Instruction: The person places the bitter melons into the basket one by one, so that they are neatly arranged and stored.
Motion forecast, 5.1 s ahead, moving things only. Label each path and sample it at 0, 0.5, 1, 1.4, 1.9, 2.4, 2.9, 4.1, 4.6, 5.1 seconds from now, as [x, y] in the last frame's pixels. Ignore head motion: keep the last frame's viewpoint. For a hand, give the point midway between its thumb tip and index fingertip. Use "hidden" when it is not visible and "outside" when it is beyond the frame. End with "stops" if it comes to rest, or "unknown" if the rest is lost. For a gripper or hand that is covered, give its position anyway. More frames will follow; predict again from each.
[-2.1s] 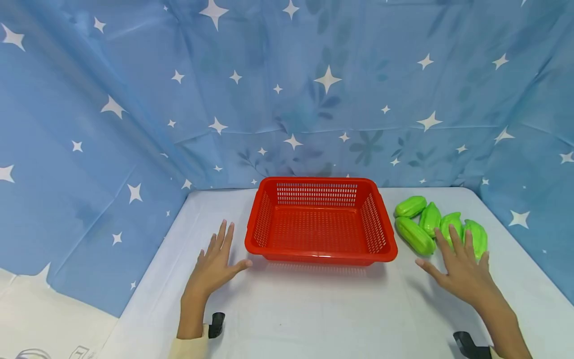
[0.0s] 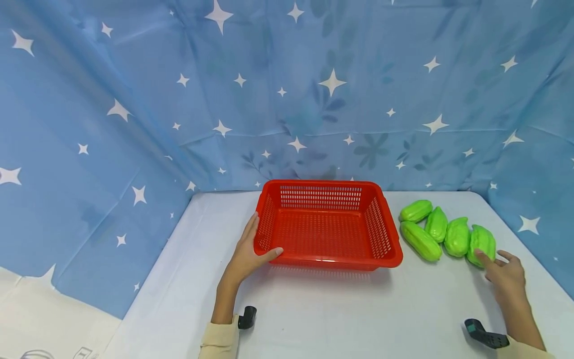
green bitter melon: [483, 245] [482, 245] [482, 245] [483, 245] [492, 234] [468, 221] [438, 212] [372, 198] [345, 197] [321, 199]
right hand: [499, 252] [495, 253] [496, 254] [498, 255] [504, 245] [477, 233] [448, 218] [383, 195] [351, 192] [327, 196]

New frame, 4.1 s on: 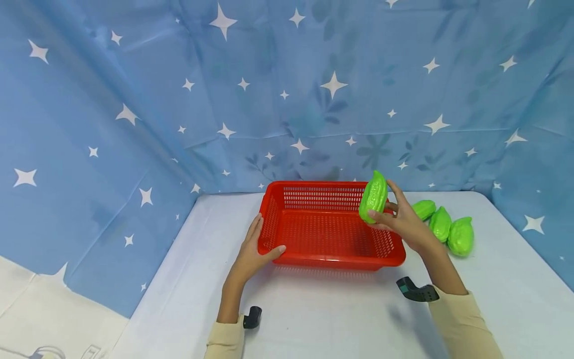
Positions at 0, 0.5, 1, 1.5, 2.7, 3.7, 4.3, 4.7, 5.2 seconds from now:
green bitter melon: [373, 197] [346, 197] [324, 199] [310, 209] [294, 224] [288, 221] stops
right hand: [385, 194] [353, 192] [329, 196] [314, 204] [294, 225] [289, 225] stops

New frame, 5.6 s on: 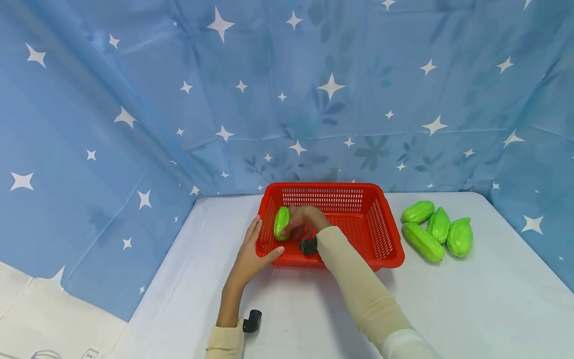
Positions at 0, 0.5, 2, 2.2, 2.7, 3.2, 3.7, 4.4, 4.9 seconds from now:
green bitter melon: [460, 237] [460, 237] [460, 237] [460, 237] [458, 236] [460, 235] [470, 233] [473, 234] [480, 234]
right hand: [288, 230] [301, 210] [481, 208] [488, 228] [479, 236] [475, 237] [483, 236] stops

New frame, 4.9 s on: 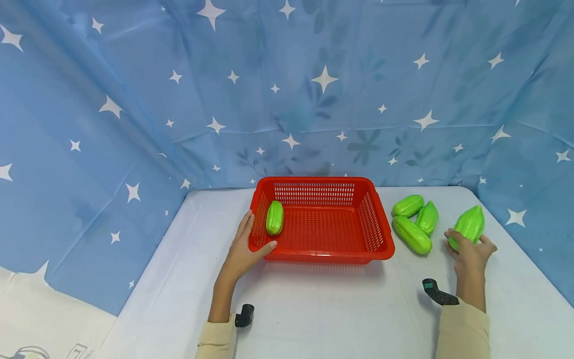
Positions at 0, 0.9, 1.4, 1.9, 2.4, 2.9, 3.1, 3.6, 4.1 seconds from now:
green bitter melon: [467, 227] [454, 214] [431, 203] [410, 191] [379, 188] [358, 195] [348, 194] [327, 198] [312, 204]
right hand: [470, 232] [469, 214] [445, 199] [424, 182] [390, 182] [365, 186] [354, 185] [331, 189] [313, 196]

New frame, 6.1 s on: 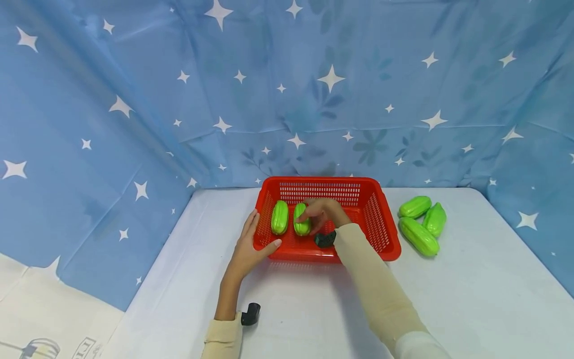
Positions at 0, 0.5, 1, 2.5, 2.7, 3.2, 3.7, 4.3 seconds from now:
right hand: [303, 213] [301, 212] [298, 213] [300, 216] [303, 215] [313, 199] [338, 177] [422, 183]

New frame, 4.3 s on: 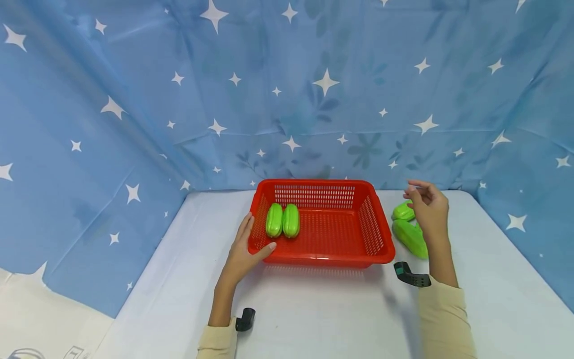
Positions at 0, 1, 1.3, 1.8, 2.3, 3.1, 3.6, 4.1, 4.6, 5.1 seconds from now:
green bitter melon: [411, 239] [411, 239] [411, 239] [412, 238] [412, 238] [418, 237] [422, 233] [423, 230] stops
right hand: [415, 185] [448, 235] [439, 239] [427, 244] [423, 243] [432, 243] [437, 235] [435, 229] [433, 227] [431, 225]

